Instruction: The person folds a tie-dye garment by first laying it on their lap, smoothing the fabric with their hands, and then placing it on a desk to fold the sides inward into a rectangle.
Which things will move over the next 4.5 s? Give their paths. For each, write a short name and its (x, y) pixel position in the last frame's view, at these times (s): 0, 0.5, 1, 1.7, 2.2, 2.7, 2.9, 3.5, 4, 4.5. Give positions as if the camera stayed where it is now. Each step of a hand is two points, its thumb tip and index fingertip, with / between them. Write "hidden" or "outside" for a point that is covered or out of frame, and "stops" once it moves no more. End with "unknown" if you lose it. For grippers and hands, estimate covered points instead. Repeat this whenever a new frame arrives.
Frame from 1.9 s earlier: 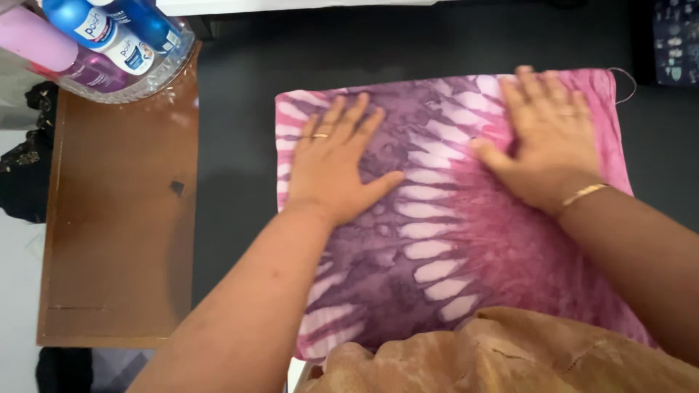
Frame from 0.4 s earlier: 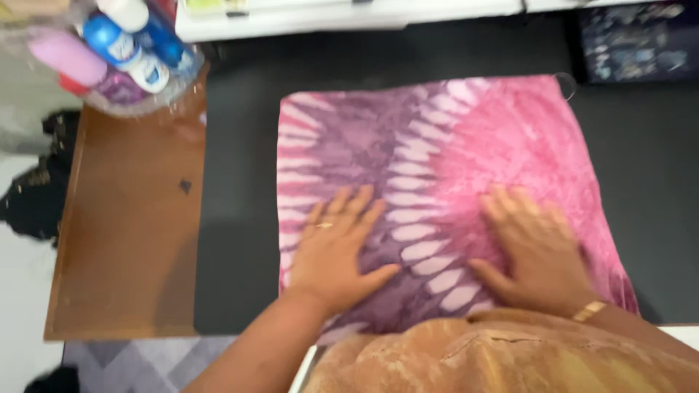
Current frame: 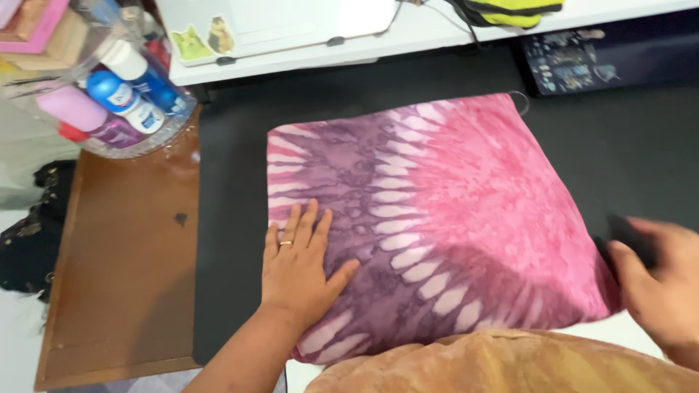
pink and purple tie-dye garment: (426, 224) (424, 223) (418, 223) (405, 229) (424, 235) (424, 235) (424, 235) (433, 228) (426, 220) (426, 220)
left hand: (355, 265)/(326, 209) (485, 324)/(474, 264) (565, 309)/(552, 244) (562, 320)/(552, 250) (519, 322)/(504, 270) (339, 312)/(304, 254) (337, 282)/(302, 234) (291, 148)/(282, 138) (342, 157)/(342, 138) (310, 166)/(276, 125)
right hand: (615, 249)/(630, 234) (569, 340)/(584, 338) (638, 336)/(621, 338) (624, 363)/(624, 361) (542, 338)/(535, 288) (539, 293)/(551, 231) (526, 260)/(542, 212) (506, 105)/(518, 101) (447, 135)/(446, 107) (454, 140)/(471, 94)

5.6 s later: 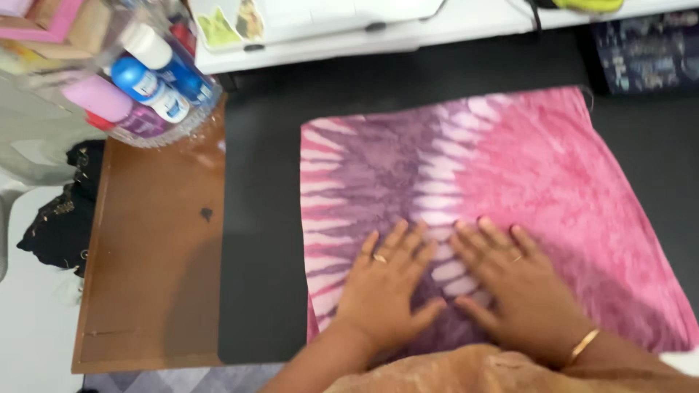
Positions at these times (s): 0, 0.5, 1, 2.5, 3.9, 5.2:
pink and purple tie-dye garment: (481, 218) (481, 218) (481, 218) (465, 278) (517, 266) outside
left hand: (439, 302)/(429, 234) (375, 284)/(347, 217) (367, 347)/(352, 271) outside (255, 349)/(271, 300) outside
right hand: (464, 292)/(461, 230) (571, 271)/(604, 214) (599, 341)/(638, 275) outside/(663, 383) outside outside

